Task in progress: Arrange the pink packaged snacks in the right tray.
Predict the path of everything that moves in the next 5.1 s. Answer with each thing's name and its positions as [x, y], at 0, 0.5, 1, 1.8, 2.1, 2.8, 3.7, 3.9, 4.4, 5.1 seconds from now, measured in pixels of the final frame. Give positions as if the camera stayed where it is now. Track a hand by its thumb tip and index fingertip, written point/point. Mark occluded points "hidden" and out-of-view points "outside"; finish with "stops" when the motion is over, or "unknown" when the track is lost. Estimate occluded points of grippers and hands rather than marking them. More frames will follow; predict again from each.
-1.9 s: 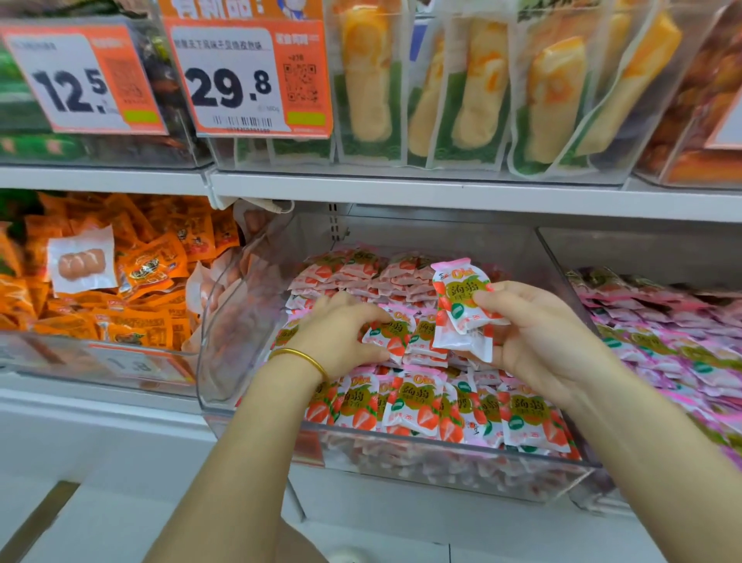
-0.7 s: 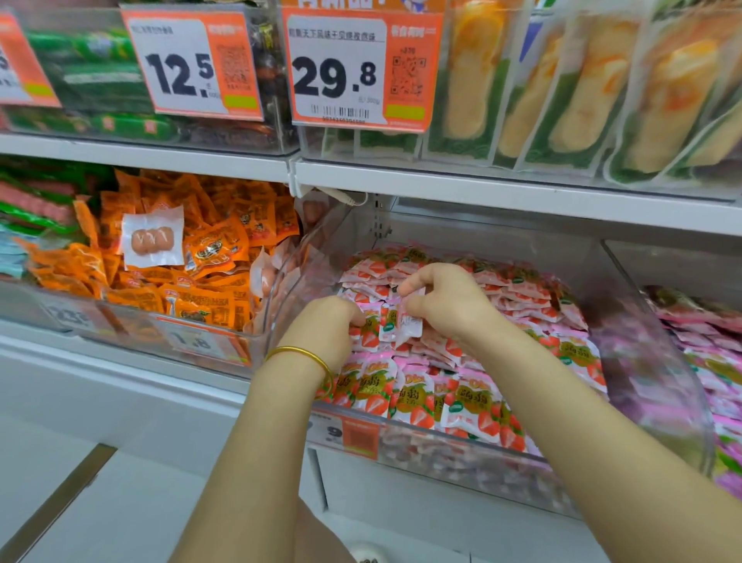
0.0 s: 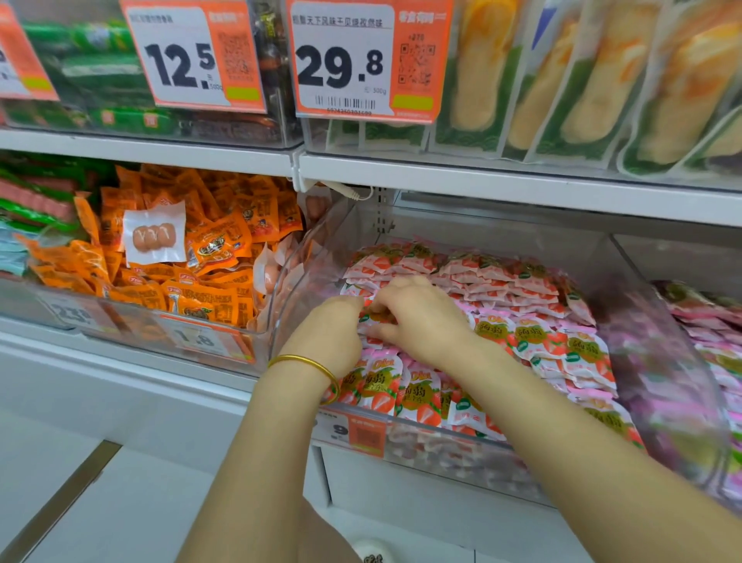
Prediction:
bunch of strawberry jelly pouches: hidden hidden hidden outside outside outside [616, 321] [597, 323] [547, 366] [549, 369]
strawberry jelly pouch: hidden hidden hidden hidden hidden outside [493, 279] [446, 290] [415, 382] [406, 400]
strawberry jelly pouch: hidden hidden hidden hidden hidden hidden hidden hidden [505, 349] [450, 388]
left hand: [341, 328]/[360, 311] [466, 299]/[461, 271] outside outside outside outside [492, 283]/[486, 294] [454, 295]/[436, 279] [419, 365]/[431, 337] [453, 354]/[456, 333]
right hand: [366, 323]/[371, 306] [610, 321]/[579, 311] outside outside outside outside [586, 297]/[619, 276] [579, 293]/[605, 270] [516, 340]/[529, 313] [518, 338]/[529, 317]

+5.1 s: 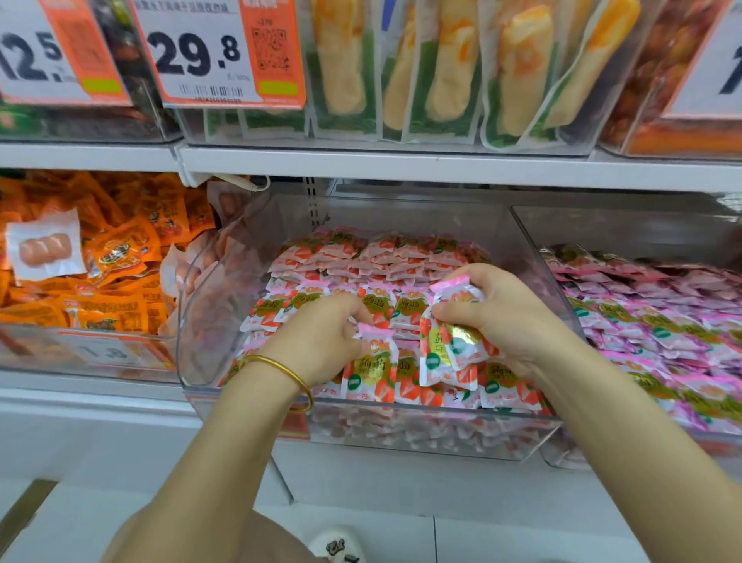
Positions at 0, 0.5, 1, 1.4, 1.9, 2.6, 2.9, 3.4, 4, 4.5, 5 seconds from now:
bunch of strawberry jelly pouches: [452, 334] [442, 354] [483, 361] [499, 379] stops
bunch of strawberry jelly pouches: hidden hidden hidden hidden hidden outside outside outside outside [690, 290] [511, 292]
left hand: [369, 333]/[372, 313] [397, 368]/[398, 342] [443, 380]/[452, 351] [465, 356]/[461, 338] [550, 362]/[525, 346] outside outside outside outside [708, 276]/[677, 267] [485, 245]/[492, 262]
right hand: [425, 310]/[435, 290] [418, 326]/[429, 289] [448, 335]/[458, 301] [478, 344]/[475, 310] [729, 305]/[707, 283] outside outside outside outside [682, 292]/[706, 251] [490, 310]/[483, 279]

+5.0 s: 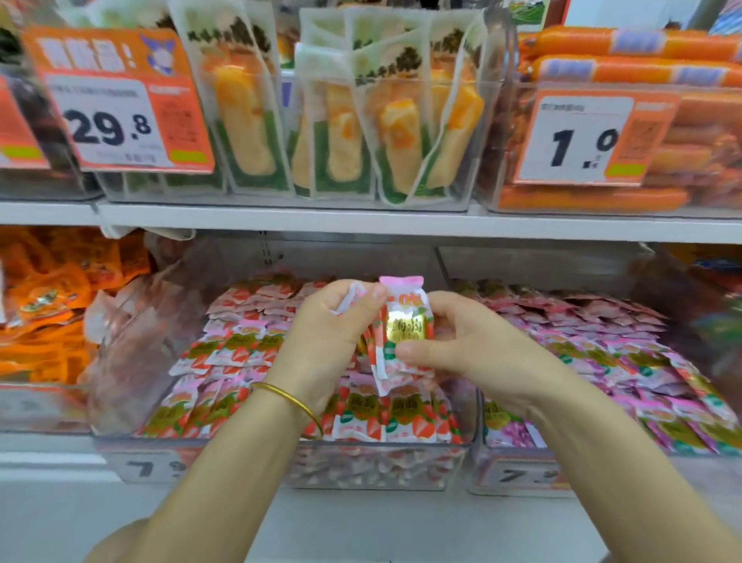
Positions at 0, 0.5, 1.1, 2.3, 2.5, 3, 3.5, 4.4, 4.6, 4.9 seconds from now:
clear tray of red-and-pink snacks: [307, 362] [307, 362] [307, 362] [307, 362] [307, 362] [319, 348] [317, 328] [307, 330] [301, 323] [301, 323]
bunch of strawberry jelly pouches: [402, 331] [390, 342] [361, 384] [382, 408] [392, 407] [392, 407] [392, 407] hidden hidden hidden
strawberry jelly pouch: [351, 302] [271, 321] [278, 393] hidden hidden hidden hidden hidden hidden hidden
left hand: [386, 288]/[393, 303] [268, 319]/[256, 302] [275, 370]/[285, 368] [357, 413]/[373, 375] [345, 398]/[360, 367] [285, 452]/[282, 437] [288, 390]/[286, 389] [340, 382]/[344, 364] [394, 351]/[385, 332] [554, 353]/[534, 340]
right hand: [391, 347]/[389, 318] [385, 340]/[386, 305] [346, 356]/[358, 331] [373, 390]/[381, 391] [409, 357]/[393, 353] [364, 459]/[387, 449] [360, 389]/[385, 390] [370, 383]/[384, 393] [447, 373]/[425, 358] [619, 350]/[586, 337]

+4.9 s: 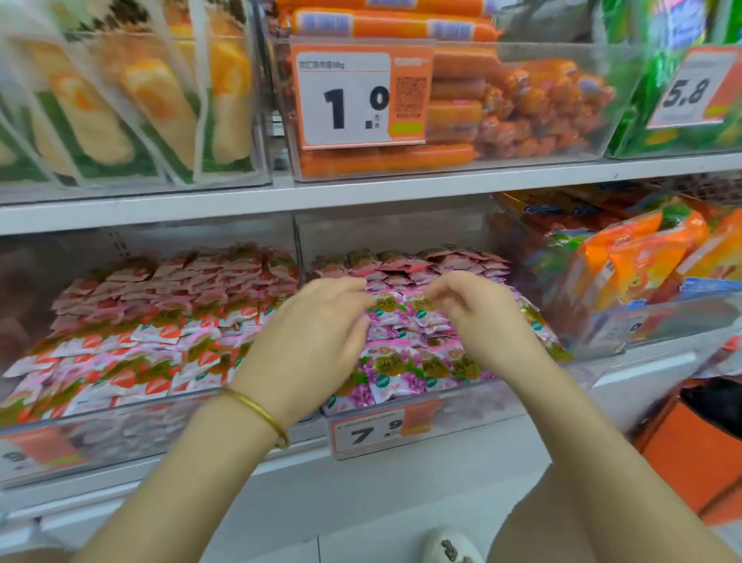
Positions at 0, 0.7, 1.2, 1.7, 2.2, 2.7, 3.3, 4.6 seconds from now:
strawberry jelly pouch: hidden hidden [546, 272] [565, 268] [564, 273] [542, 278] [525, 275] [381, 265]
strawberry jelly pouch: hidden hidden hidden hidden [463, 315] [469, 302] [461, 260] hidden
left hand: [368, 315]/[369, 304] [464, 314]/[458, 280] [493, 308]/[474, 299] [525, 307]/[506, 289] [482, 290]/[472, 284] [473, 295]/[459, 293] [448, 252]/[456, 249] [387, 263]/[381, 242]
right hand: [449, 299]/[424, 292] [513, 300]/[497, 290] [564, 268]/[562, 274] [584, 270]/[574, 253] [580, 271]/[572, 257] [559, 279]/[550, 261] [524, 285]/[530, 269] [430, 313]/[453, 319]

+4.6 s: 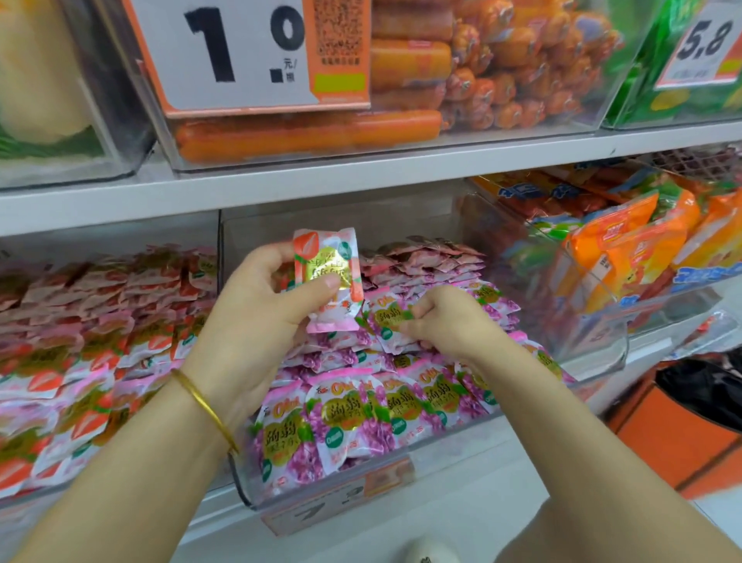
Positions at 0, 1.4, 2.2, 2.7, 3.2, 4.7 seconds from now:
strawberry jelly pouch: [328, 279] [299, 281] [218, 321] [236, 329] [230, 321] [96, 389]
strawberry jelly pouch: hidden hidden hidden [151, 327] [141, 337] [7, 431]
left hand: [335, 277]/[327, 247] [307, 277]/[311, 247] [225, 322]/[233, 280] [207, 352]/[144, 261] [127, 343]/[116, 282] [0, 403]/outside
right hand: [397, 325]/[423, 333] [377, 364]/[345, 305] [336, 395]/[320, 366] [244, 310]/[258, 300] [218, 309]/[219, 302] [78, 359]/[67, 320]

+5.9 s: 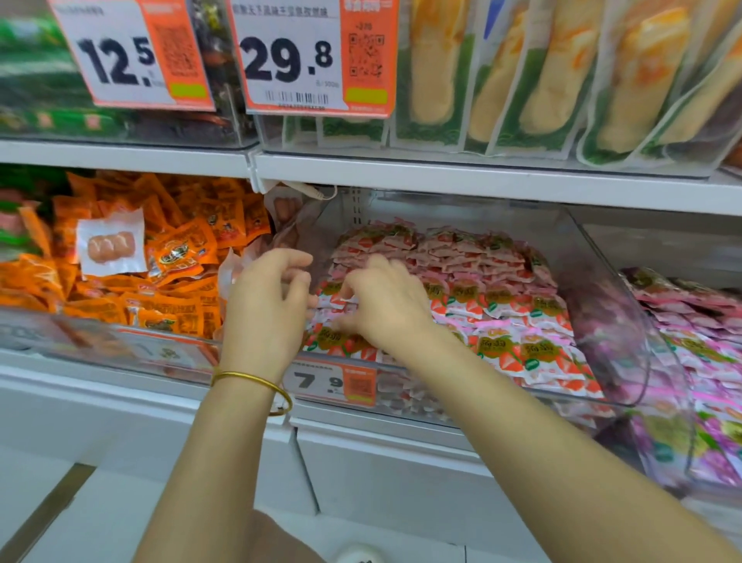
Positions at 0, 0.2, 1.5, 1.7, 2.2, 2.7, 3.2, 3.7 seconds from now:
clear tray of purple-and-pink snacks: [684, 360] [684, 360] [684, 360] [684, 360] [716, 374] [725, 354] [741, 352] outside
left hand: [299, 266]/[307, 248] [368, 316]/[373, 292] [455, 334]/[471, 337] [612, 358]/[623, 351] outside outside outside [735, 351]/[682, 304]
right hand: [330, 314]/[345, 286] [395, 290]/[389, 274] [491, 397]/[507, 381] outside/[720, 399] outside outside outside outside/[724, 308]

